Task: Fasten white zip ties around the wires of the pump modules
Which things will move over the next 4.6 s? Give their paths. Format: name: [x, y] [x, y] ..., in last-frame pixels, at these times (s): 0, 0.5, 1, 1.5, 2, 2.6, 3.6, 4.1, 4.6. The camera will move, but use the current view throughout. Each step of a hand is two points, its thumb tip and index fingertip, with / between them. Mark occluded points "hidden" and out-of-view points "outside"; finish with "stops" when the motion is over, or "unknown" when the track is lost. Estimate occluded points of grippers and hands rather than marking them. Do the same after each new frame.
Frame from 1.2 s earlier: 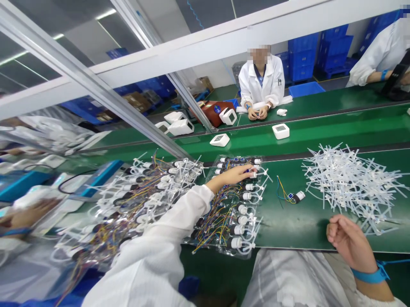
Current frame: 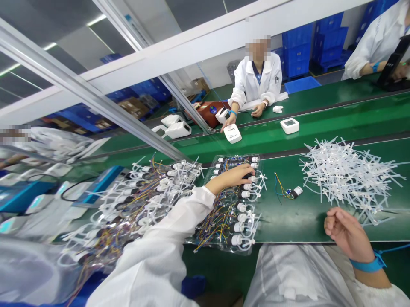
black and white pump module with wires and blue valve: [297, 191] [297, 191] [297, 191] [297, 191] [297, 191] [297, 191] [301, 203] [305, 201] [305, 201]
left hand: [252, 181]/[254, 177] [246, 181]/[250, 177] [246, 181]/[251, 177] [249, 181]/[254, 176] [251, 180]/[255, 176] [249, 179]/[255, 175] [289, 209]/[295, 201] unknown
right hand: [336, 213]/[329, 214] [336, 212]/[329, 215] [337, 214]/[330, 216] [339, 215]/[331, 216] [339, 215]/[330, 217] [339, 215]/[330, 217] [311, 210]/[310, 198] [312, 211]/[308, 204] [317, 211]/[312, 206]

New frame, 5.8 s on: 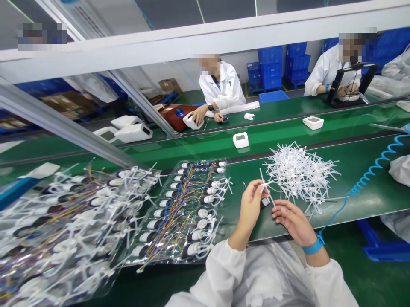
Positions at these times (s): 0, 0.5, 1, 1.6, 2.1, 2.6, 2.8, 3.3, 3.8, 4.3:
black and white pump module with wires and blue valve: [265, 200] [265, 200] [264, 204] [267, 208] [266, 209] [265, 210] [265, 207] [267, 203] stops
white cross-shaped tube tie: [265, 185] [274, 214] [280, 205] [276, 208] [275, 209] [274, 211] [275, 209] [277, 209] [285, 208] [276, 212]
left hand: [263, 185]/[265, 184] [268, 212]/[273, 213] [255, 208]/[257, 201] [257, 212]/[259, 209] [252, 211]/[257, 207] [244, 200]/[248, 199] [249, 204]/[255, 203] [262, 220]/[266, 212] [262, 217]/[266, 214] [266, 215]/[270, 216]
right hand: [280, 208]/[275, 204] [272, 215]/[269, 211] [279, 203]/[279, 205] [273, 206]/[275, 211] [272, 207]/[274, 212] [271, 207]/[273, 212] [273, 206]/[273, 210] [275, 206]/[276, 210] [275, 207]/[281, 211] [273, 217]/[271, 214]

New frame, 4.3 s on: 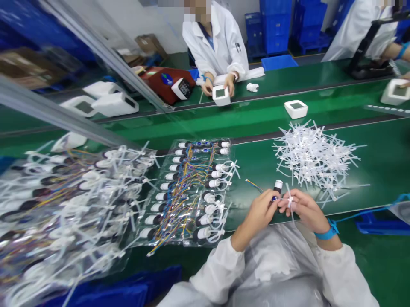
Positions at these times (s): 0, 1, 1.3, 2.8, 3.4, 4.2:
white cross-shaped tube tie: [290, 200] [292, 190] [298, 191] [293, 193] [295, 198] [293, 203]
left hand: [278, 201]/[281, 202] [278, 199]/[282, 190] [280, 203]/[283, 200] [277, 201]/[283, 198] [276, 200]/[279, 198] [278, 201]/[279, 198]
right hand: [288, 205]/[284, 201] [291, 193]/[290, 193] [290, 195]/[290, 194] [282, 198]/[283, 199] [283, 200]/[285, 201] [281, 201]/[285, 202]

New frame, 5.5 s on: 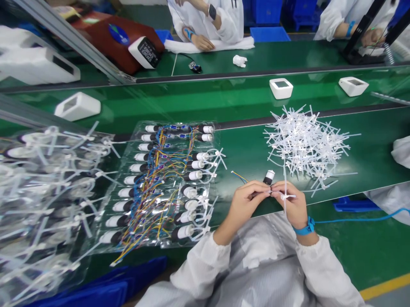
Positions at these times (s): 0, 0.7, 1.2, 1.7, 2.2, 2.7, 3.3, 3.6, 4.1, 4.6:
black and white pump module with wires and blue valve: [269, 177] [270, 178] [270, 178] [272, 177] [271, 178] [269, 177] [260, 179] [261, 179] [263, 181] [263, 181]
white cross-shaped tube tie: [284, 196] [282, 195] [282, 194] [279, 194] [272, 192] [282, 195] [277, 195] stops
left hand: [270, 192]/[271, 193] [269, 191]/[267, 192] [268, 193]/[264, 196] [267, 189]/[265, 191] [263, 199]/[262, 198] [270, 186]/[266, 171] [259, 182]/[263, 176] [262, 183]/[265, 176] [265, 184]/[267, 181] [266, 184]/[268, 183]
right hand: [272, 192]/[272, 193] [270, 191]/[270, 191] [272, 192]/[270, 195] [273, 192]/[269, 187] [272, 196]/[267, 187] [283, 195]/[282, 186] [275, 187]/[270, 178] [274, 182]/[270, 180] [272, 183]/[268, 184] [272, 183]/[268, 184]

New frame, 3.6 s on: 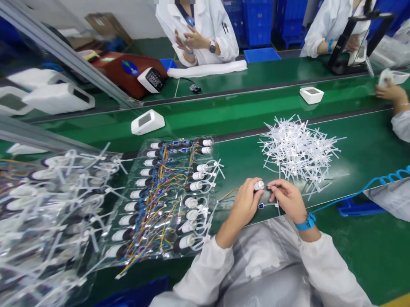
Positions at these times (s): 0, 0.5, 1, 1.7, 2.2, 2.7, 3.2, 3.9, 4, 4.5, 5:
black and white pump module with wires and blue valve: [258, 185] [260, 187] [261, 188] [262, 191] stops
white cross-shaped tube tie: [276, 201] [273, 200] [274, 202] [273, 204] [273, 203] [272, 203] [271, 202] [269, 200] stops
left hand: [259, 189]/[262, 183] [263, 190]/[264, 187] [264, 190]/[266, 189] [265, 192]/[266, 191] [268, 193]/[268, 191] [269, 194]/[268, 192] [270, 196]/[268, 192] [268, 195]/[269, 191] [268, 194]/[268, 191] [268, 196]/[267, 194] [266, 195]/[266, 190]
right hand: [270, 187]/[267, 186] [268, 188]/[265, 189] [268, 188]/[265, 190] [269, 189]/[265, 192] stops

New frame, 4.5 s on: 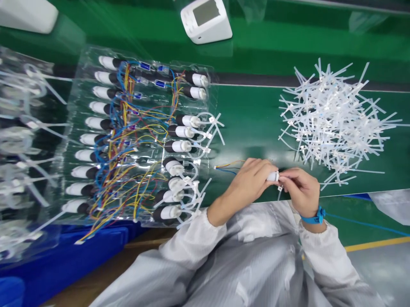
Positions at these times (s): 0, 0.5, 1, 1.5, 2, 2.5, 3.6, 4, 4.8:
black and white pump module with wires and blue valve: [272, 177] [271, 176] [272, 177] [271, 177] [269, 173] [272, 172] [270, 174] [267, 175] [271, 188]
white cross-shaped tube tie: [280, 188] [278, 187] [281, 184] [279, 183] [286, 187] [290, 190] [288, 196] [286, 197] [275, 201]
left hand: [279, 180]/[277, 177] [277, 180]/[278, 173] [281, 183]/[279, 174] [278, 182]/[278, 174] [275, 177]/[273, 164] [274, 175]/[274, 171] [271, 176]/[272, 173] [271, 180]/[272, 174] [269, 192]/[285, 182]
right hand: [281, 177]/[277, 179] [280, 179]/[278, 177] [284, 178]/[281, 177] [281, 181]/[277, 180] [287, 173]/[284, 169] [288, 176]/[285, 173] [282, 177]/[278, 177] [297, 170]/[292, 165] [303, 172]/[298, 167]

